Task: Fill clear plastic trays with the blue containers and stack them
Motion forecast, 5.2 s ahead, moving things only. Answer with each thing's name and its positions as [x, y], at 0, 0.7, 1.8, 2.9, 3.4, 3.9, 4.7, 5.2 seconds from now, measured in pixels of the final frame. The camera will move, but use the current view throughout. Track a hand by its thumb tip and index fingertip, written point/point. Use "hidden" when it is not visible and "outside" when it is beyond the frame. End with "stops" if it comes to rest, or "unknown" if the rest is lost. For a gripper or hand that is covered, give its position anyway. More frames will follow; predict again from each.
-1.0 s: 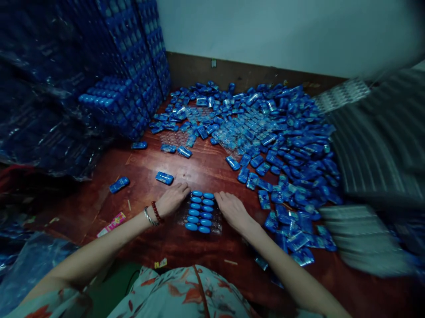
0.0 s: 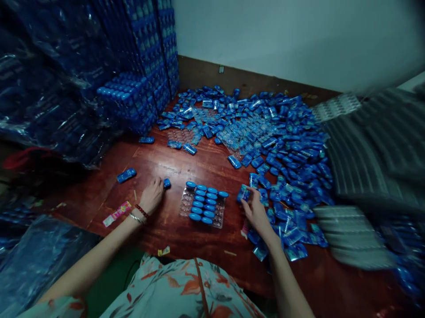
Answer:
blue container: [165, 184] [187, 193] hidden [188, 188] stops
blue container: [244, 193] [225, 201] [219, 198] [221, 194] stops
blue container: [126, 176] [126, 176] [126, 176] [154, 185] [174, 189] [176, 196] [187, 195] [187, 194]
blue container: [234, 162] [234, 162] [234, 162] [234, 161] [234, 189] [237, 208] [222, 200] [221, 199]
left hand: [160, 187]/[162, 187] [180, 196]/[190, 191] [189, 198]/[188, 192] [152, 188]/[159, 183] [174, 189]/[173, 185] [175, 198]/[178, 190] [179, 200]/[190, 193] [184, 200]/[195, 194]
right hand: [243, 199]/[245, 187] [229, 206]/[225, 199] [222, 202]/[218, 192] [237, 162]/[237, 159] [235, 189]/[235, 185] [239, 213]/[241, 206] [230, 206]/[219, 204] [225, 204]/[216, 201]

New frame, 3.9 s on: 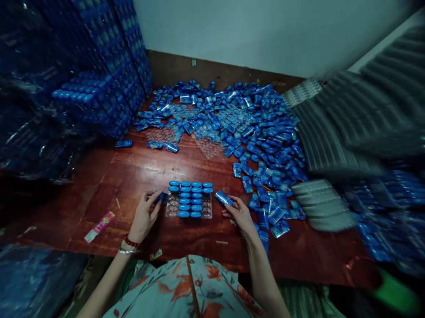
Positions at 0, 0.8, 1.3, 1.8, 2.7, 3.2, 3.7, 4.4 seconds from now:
blue container: [161, 197] [172, 194] [172, 194] stops
blue container: [224, 199] [208, 194] [207, 193] stops
blue container: [172, 148] [172, 148] [172, 148] [173, 148] [157, 166] [142, 205] [153, 199] [168, 202]
left hand: [160, 200]/[163, 191] [165, 201]/[175, 192] [171, 200]/[181, 192] [180, 159]/[183, 156] [163, 171]/[164, 162] [145, 202]/[148, 199] [154, 199]/[151, 194] [163, 205]/[171, 198]
right hand: [225, 204]/[227, 197] [216, 198]/[206, 199] [211, 197]/[203, 195] [224, 189]/[220, 181] [194, 162]/[189, 153] [205, 241]/[204, 253] unknown

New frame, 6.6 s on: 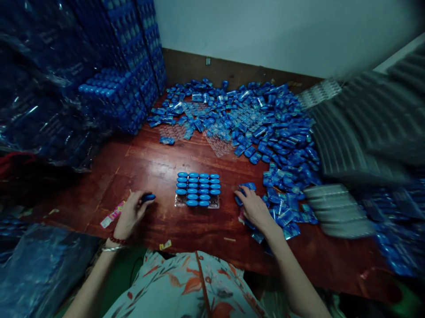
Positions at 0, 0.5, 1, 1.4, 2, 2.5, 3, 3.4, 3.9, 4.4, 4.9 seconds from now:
blue container: [148, 197] [178, 200] [179, 198] [176, 194] stops
blue container: [240, 198] [232, 197] [225, 199] [213, 199] stops
blue container: [167, 140] [167, 140] [167, 140] [167, 140] [175, 149] [161, 179] stops
blue container: [248, 187] [248, 187] [248, 187] [248, 187] [248, 187] [247, 186] [235, 200] [242, 199] [237, 196] [237, 203] [216, 207]
blue container: hidden hidden hidden hidden hidden hidden hidden hidden [166, 153] [167, 157] [162, 205]
left hand: [152, 200]/[151, 196] [171, 203]/[181, 197] [174, 205]/[187, 194] [175, 198]/[182, 189] [181, 153]/[167, 134] [163, 188]/[158, 169] [157, 149]/[158, 142] [169, 121]/[170, 115] [165, 159]/[158, 141] [167, 159]/[166, 155] [156, 209]/[156, 201]
right hand: [245, 202]/[235, 191] [232, 198]/[229, 192] [229, 202]/[227, 197] [219, 204]/[210, 203] [247, 196]/[242, 189] [256, 184]/[250, 175] [234, 201]/[235, 200] [241, 201]/[240, 198] [238, 197]/[240, 195] [240, 206]/[242, 201] [222, 212]/[220, 205]

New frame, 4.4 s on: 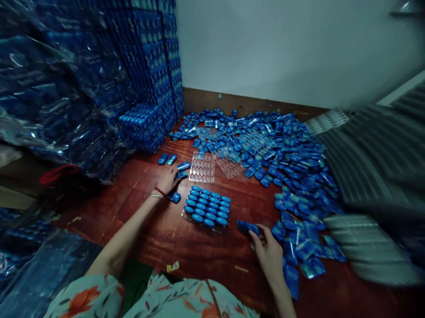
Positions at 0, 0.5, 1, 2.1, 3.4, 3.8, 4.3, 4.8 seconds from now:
clear plastic tray with blue containers: [207, 208] [207, 208] [207, 208] [207, 208] [152, 145] [131, 106] [130, 106] [134, 106]
blue container: [248, 227] [227, 229] [234, 245] [219, 228] hidden hidden hidden hidden
blue container: [181, 175] [174, 221] [172, 225] [187, 218] hidden hidden hidden hidden
left hand: [180, 177]/[180, 173] [168, 224]/[169, 217] [170, 231]/[169, 221] [183, 222]/[190, 209] unknown
right hand: [252, 231]/[254, 226] [232, 235]/[230, 226] [239, 251]/[235, 240] [223, 231]/[221, 225] [170, 120]/[169, 116] [169, 112]/[166, 116] [214, 178]/[213, 175] [201, 184]/[197, 179]

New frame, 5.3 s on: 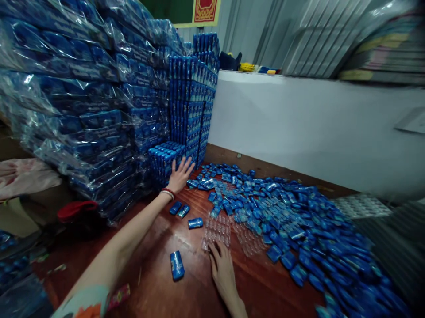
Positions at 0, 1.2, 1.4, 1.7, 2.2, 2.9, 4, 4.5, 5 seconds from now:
clear plastic tray: [217, 232] outside outside outside hidden hidden outside outside outside
clear plastic tray: [248, 238] [248, 238] [248, 238] [246, 231] [266, 206] stops
left hand: [187, 174]/[192, 162] [185, 223]/[186, 213] [192, 219]/[191, 208] [222, 218]/[224, 207] [246, 205]/[246, 200] [244, 229]/[246, 221] outside [185, 272]/[186, 261] [174, 273]/[174, 260]
right hand: [213, 256]/[209, 244] outside outside [243, 245]/[248, 229] [284, 203]/[275, 196] [308, 238]/[312, 236] outside [249, 285]/[235, 265] [243, 267]/[235, 249]

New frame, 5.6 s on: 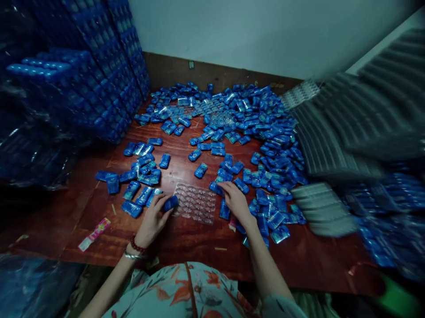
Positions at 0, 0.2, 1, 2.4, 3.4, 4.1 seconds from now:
blue container: [171, 204] [171, 206] [186, 191] [186, 196] stops
blue container: [217, 187] [215, 186] [201, 195] [198, 197] stops
blue container: [201, 170] [201, 170] [201, 170] [186, 167] [186, 203] [186, 201]
blue container: hidden hidden [227, 185] [229, 195] [197, 204] [197, 203]
left hand: [171, 207]/[172, 196] [172, 210]/[173, 200] [181, 192]/[186, 191] [186, 172]/[189, 162] [183, 210]/[188, 208] [159, 201]/[156, 192]
right hand: [225, 191]/[215, 185] [219, 190]/[209, 182] [210, 201]/[204, 193] [229, 201]/[230, 192] [202, 208]/[192, 202] [220, 205]/[228, 194]

